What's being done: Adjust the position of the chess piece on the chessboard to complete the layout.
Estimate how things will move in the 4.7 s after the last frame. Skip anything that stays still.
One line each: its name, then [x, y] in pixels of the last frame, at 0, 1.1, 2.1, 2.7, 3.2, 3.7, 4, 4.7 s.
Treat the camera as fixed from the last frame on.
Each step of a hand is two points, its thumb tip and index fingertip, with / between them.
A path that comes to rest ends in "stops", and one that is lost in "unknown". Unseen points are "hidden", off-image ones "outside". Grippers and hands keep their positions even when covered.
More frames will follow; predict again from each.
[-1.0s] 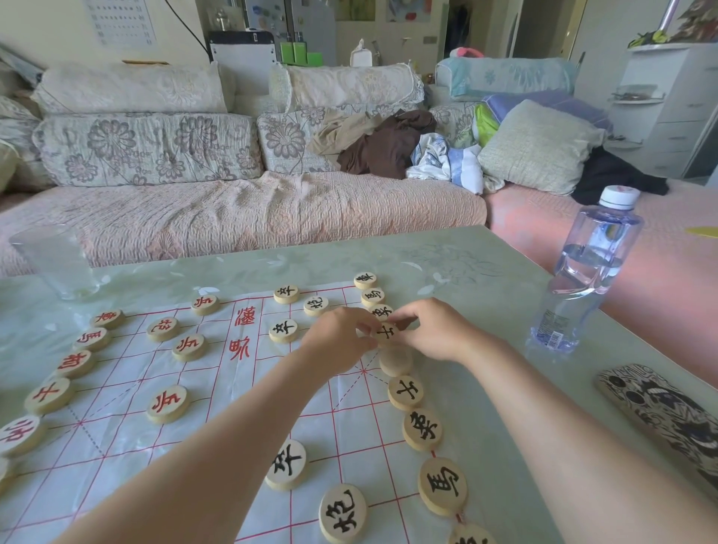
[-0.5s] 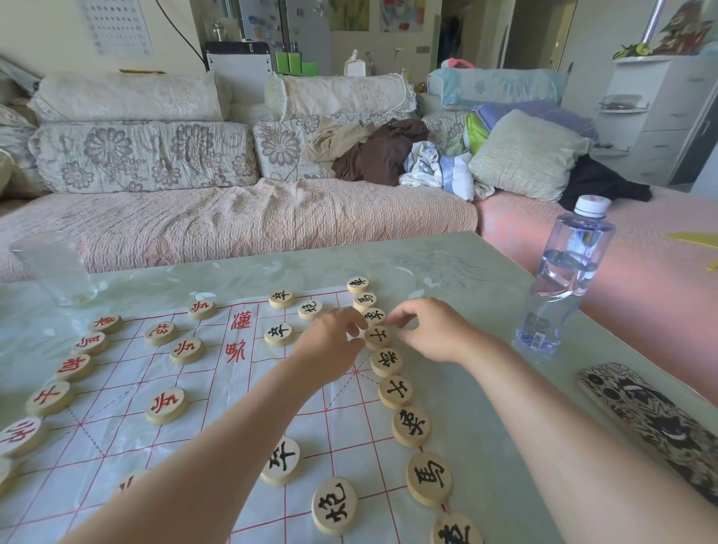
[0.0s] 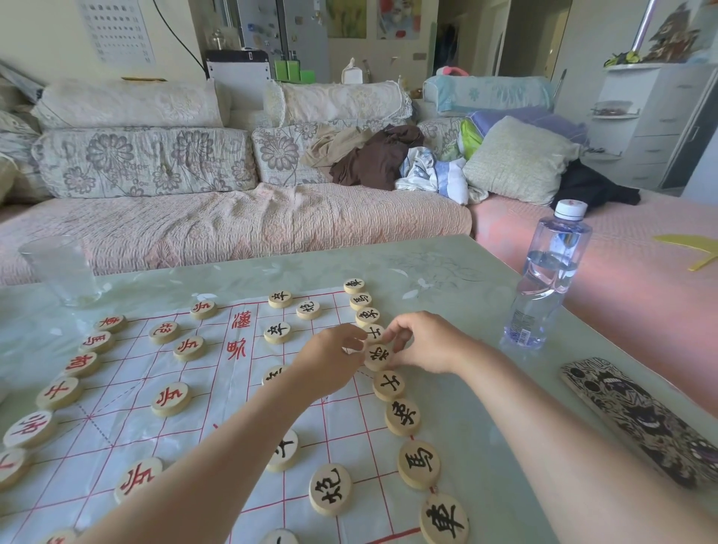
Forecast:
left hand: [359, 351]/[366, 337] [366, 363]/[371, 344] [384, 392]/[388, 370] [379, 412]/[400, 391] [379, 423]/[397, 398] [385, 427]/[395, 406] [395, 428]/[395, 406] [403, 480]/[411, 455]
right hand: [384, 362]/[382, 343] [391, 361]/[386, 343] [396, 393]/[393, 378] [417, 414]/[418, 392] [409, 432]/[403, 394] [408, 434]/[401, 399] [405, 433]/[399, 402] [435, 482]/[424, 445]

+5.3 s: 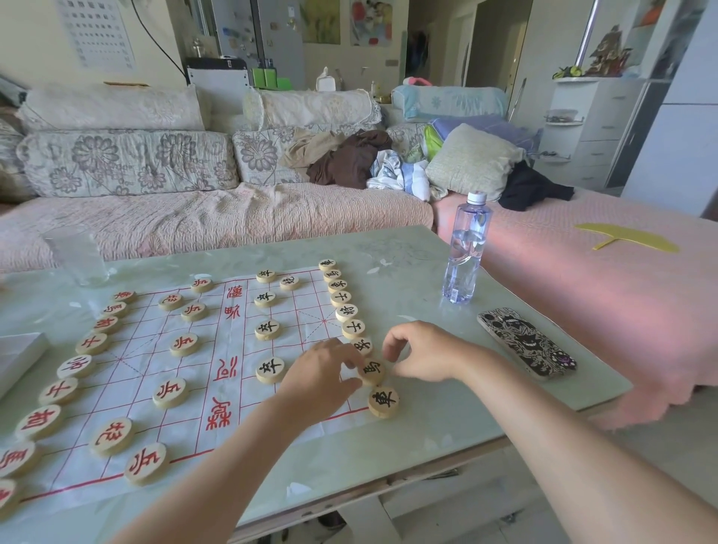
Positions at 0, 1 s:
left hand: [360, 379]/[365, 366] [374, 405]/[374, 387]
right hand: [392, 367]/[383, 357] [392, 417]/[383, 383]

